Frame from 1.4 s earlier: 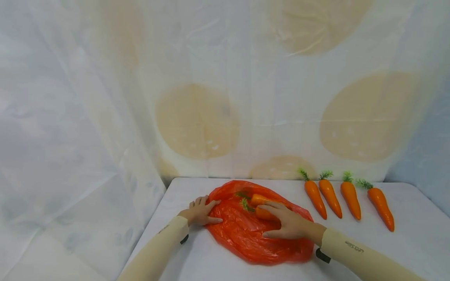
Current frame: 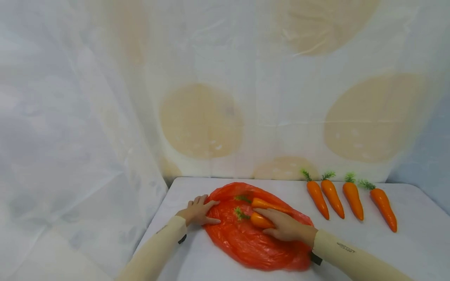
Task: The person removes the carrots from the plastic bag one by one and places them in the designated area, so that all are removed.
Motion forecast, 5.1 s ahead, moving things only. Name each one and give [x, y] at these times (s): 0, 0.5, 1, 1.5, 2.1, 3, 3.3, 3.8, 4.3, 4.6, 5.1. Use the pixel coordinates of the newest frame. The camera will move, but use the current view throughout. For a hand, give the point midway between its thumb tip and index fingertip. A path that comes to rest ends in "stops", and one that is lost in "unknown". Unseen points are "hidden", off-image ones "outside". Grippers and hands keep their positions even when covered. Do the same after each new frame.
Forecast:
orange toy carrot: [268, 224] [262, 216] [265, 206] [281, 197] [300, 197] [325, 202] [332, 207] [338, 215] [341, 218] [340, 221] [340, 225]
right hand: [259, 220] [252, 211] [257, 200] [272, 190] [289, 187] [319, 192] [327, 196] [332, 202] [337, 208] [337, 211] [337, 218]

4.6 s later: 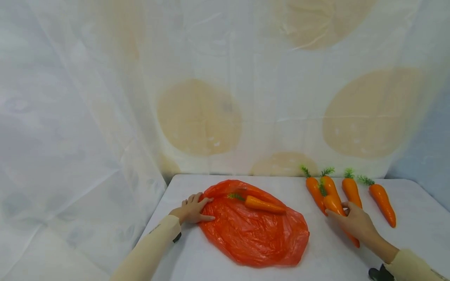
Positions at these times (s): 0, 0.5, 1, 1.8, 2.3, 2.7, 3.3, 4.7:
orange toy carrot: [339, 217] [338, 220] [338, 225] [342, 226] stops
right hand: [336, 208] [336, 214] [336, 218] [348, 200] [358, 198] [357, 199] [350, 196] [300, 187]

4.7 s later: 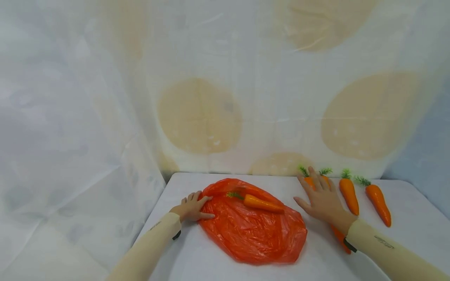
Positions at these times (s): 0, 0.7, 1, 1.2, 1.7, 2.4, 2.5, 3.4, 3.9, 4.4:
orange toy carrot: [262, 204] [262, 204] [262, 204] [262, 204] [262, 204] [262, 204] [262, 204] [254, 200] [255, 209] [258, 215]
right hand: [298, 186] [276, 189] [266, 193] [260, 196] [248, 204] [243, 208] [242, 209] [241, 208] [240, 212] [240, 217]

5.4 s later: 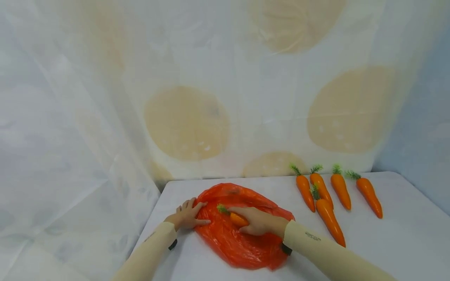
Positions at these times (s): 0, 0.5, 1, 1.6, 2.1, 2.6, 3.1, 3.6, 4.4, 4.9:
orange toy carrot: [243, 222] [244, 216] [248, 212] [256, 205] [276, 200] [296, 200] [318, 200] [332, 200] [344, 206] [347, 210]
right hand: [232, 220] [233, 214] [236, 208] [247, 199] [265, 193] [284, 191] [306, 186] [322, 187] [337, 193] [341, 200]

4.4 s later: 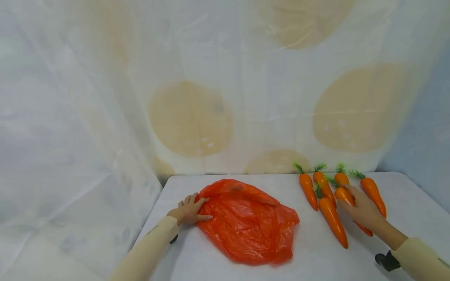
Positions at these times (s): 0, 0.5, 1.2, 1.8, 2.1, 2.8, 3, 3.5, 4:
orange toy carrot: [350, 207] [353, 211] [351, 215] stops
right hand: [341, 192] [345, 199] [342, 202] [342, 207] [344, 208] [299, 192] [275, 198] [242, 212] [231, 216]

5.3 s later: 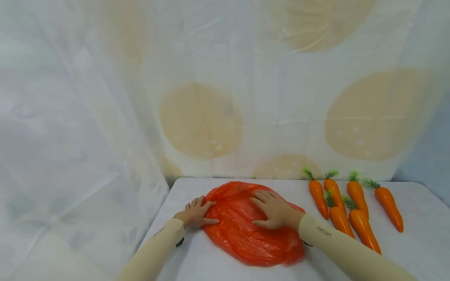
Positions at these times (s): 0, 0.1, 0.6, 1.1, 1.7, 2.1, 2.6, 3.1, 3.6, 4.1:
orange toy carrot: hidden hidden hidden [261, 202] [257, 211] [255, 211] [272, 191] [303, 180] [350, 185] [378, 200]
right hand: [251, 210] [249, 216] [258, 204] [261, 200] [253, 210] [249, 209] [268, 189] [300, 178] [346, 181] [375, 196]

